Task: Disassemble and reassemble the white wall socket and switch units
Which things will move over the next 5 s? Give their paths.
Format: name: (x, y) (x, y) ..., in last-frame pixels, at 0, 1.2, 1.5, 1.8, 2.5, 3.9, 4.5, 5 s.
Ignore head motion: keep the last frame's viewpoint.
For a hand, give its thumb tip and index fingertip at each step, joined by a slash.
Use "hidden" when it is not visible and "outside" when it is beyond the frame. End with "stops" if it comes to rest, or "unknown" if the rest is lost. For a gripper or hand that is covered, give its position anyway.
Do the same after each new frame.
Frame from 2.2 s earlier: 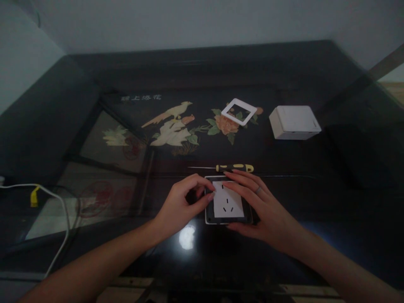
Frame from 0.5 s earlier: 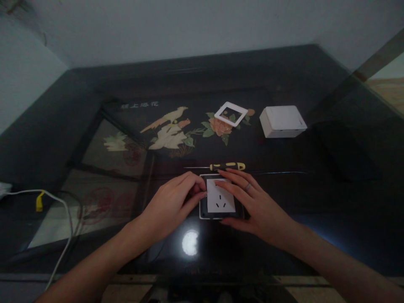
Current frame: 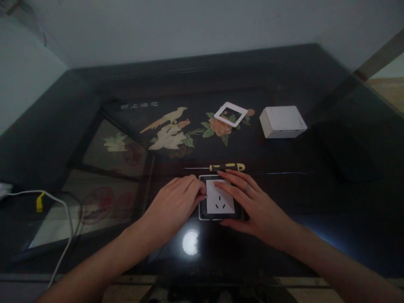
left hand: (202, 194)/(201, 197) (201, 192)/(202, 193) (203, 197)/(203, 194) (202, 193)/(204, 193) (205, 193)/(200, 190) (206, 215)/(210, 176) (205, 190)/(207, 176) (202, 175)/(205, 167)

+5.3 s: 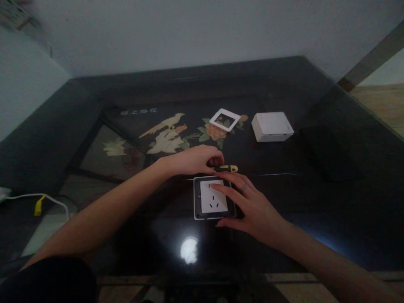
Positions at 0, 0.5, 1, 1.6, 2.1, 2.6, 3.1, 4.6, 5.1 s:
yellow and black screwdriver: (220, 167) (172, 134) (163, 167) (159, 165) (168, 178) (176, 174) (170, 167) stops
left hand: (219, 172)/(222, 166) (178, 139)/(163, 106) (164, 164)/(144, 138) (164, 168)/(139, 139) (186, 190)/(167, 156) (192, 191)/(199, 169) (182, 174)/(185, 148) (175, 171)/(177, 141) (173, 174)/(183, 141)
right hand: (216, 221)/(212, 186) (217, 221)/(211, 187) (217, 216)/(211, 184) (217, 217)/(211, 185) (217, 215)/(211, 185) (217, 215)/(209, 185) (218, 215)/(210, 184) (214, 213)/(207, 182) (213, 214)/(208, 182)

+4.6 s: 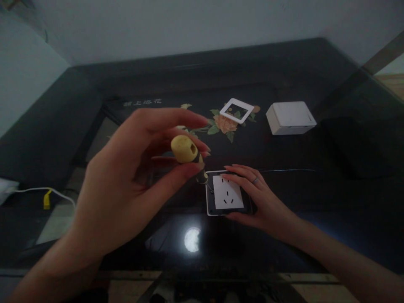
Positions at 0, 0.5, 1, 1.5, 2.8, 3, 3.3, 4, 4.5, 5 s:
yellow and black screwdriver: (194, 160) (196, 163) (194, 165) (191, 165) (198, 162) (197, 163) (198, 160) (198, 164) (202, 169) (203, 167)
left hand: (197, 166)/(205, 130) (195, 170)/(212, 129) (195, 173)/(213, 138) (194, 171)/(214, 138) (203, 171)/(225, 147) (194, 170)/(224, 138) (198, 172)/(226, 135) (211, 178)/(219, 149) (203, 183)/(228, 158) (212, 186)/(228, 154)
right hand: (228, 211)/(222, 178) (228, 212)/(223, 178) (227, 211)/(221, 177) (227, 210)/(221, 177) (227, 210)/(220, 177) (227, 210)/(221, 177) (228, 210)/(222, 178) (226, 212)/(220, 177) (217, 210)/(209, 176) (215, 214)/(208, 179)

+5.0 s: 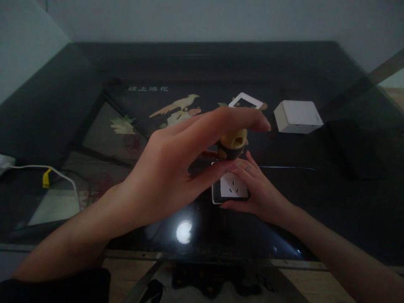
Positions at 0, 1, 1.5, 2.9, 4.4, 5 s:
yellow and black screwdriver: (231, 146) (238, 147) (230, 144) (228, 142) (241, 143) (241, 145)
left hand: (237, 165)/(262, 131) (235, 165)/(264, 131) (231, 164)/(269, 126) (225, 158)/(250, 114) (238, 159)/(271, 125) (237, 161)/(278, 122)
right hand: (221, 202)/(217, 168) (222, 201)/(218, 174) (224, 203)/(218, 168) (244, 205)/(240, 156) stops

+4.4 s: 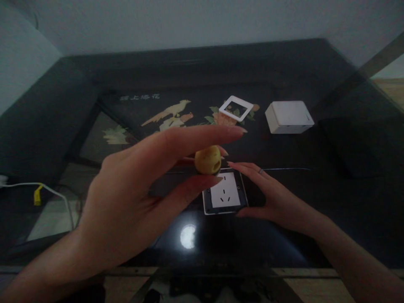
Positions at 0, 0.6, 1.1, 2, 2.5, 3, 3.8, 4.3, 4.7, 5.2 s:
yellow and black screwdriver: (208, 162) (206, 165) (187, 143) (208, 153) stops
white socket cover frame: (236, 108) (236, 108) (236, 108) (236, 108) (236, 106) (232, 109) (256, 169) (246, 175) (230, 189) (225, 191)
left hand: (212, 175)/(237, 142) (210, 178)/(242, 140) (174, 130)/(166, 94) (194, 158)/(202, 151) (197, 160)/(204, 151) (197, 159)/(205, 148) (233, 196)/(238, 135) (222, 200)/(230, 145) (213, 214)/(220, 163) (207, 212)/(214, 175)
right hand: (235, 211)/(227, 165) (236, 211)/(227, 163) (237, 214)/(226, 164) (236, 228)/(224, 169) (231, 122)/(231, 109) (227, 109)/(229, 99) (287, 154)/(242, 142) (274, 210)/(278, 134) (245, 214)/(236, 165) (239, 213)/(226, 171)

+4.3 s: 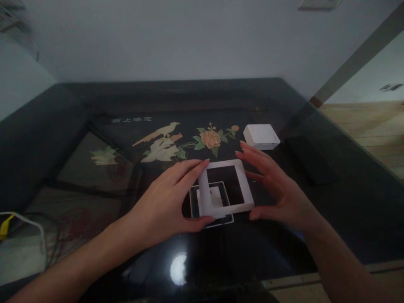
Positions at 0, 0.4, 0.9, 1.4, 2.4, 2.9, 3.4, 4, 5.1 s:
white socket cover frame: (225, 188) (214, 202) (211, 205) stops
left hand: (208, 213)/(211, 163) (200, 228)/(205, 179) (196, 229)/(201, 191) (192, 233)/(201, 192) (192, 230)/(199, 188) (193, 230)/(200, 189) (193, 229)/(201, 189) (184, 228)/(199, 184) (194, 221)/(188, 194)
right hand: (246, 215)/(243, 154) (229, 225)/(217, 180) (225, 226)/(210, 186) (225, 229)/(209, 187) (228, 228)/(211, 187) (225, 228)/(211, 186) (227, 226)/(212, 182) (235, 227)/(217, 175) (231, 219)/(227, 190)

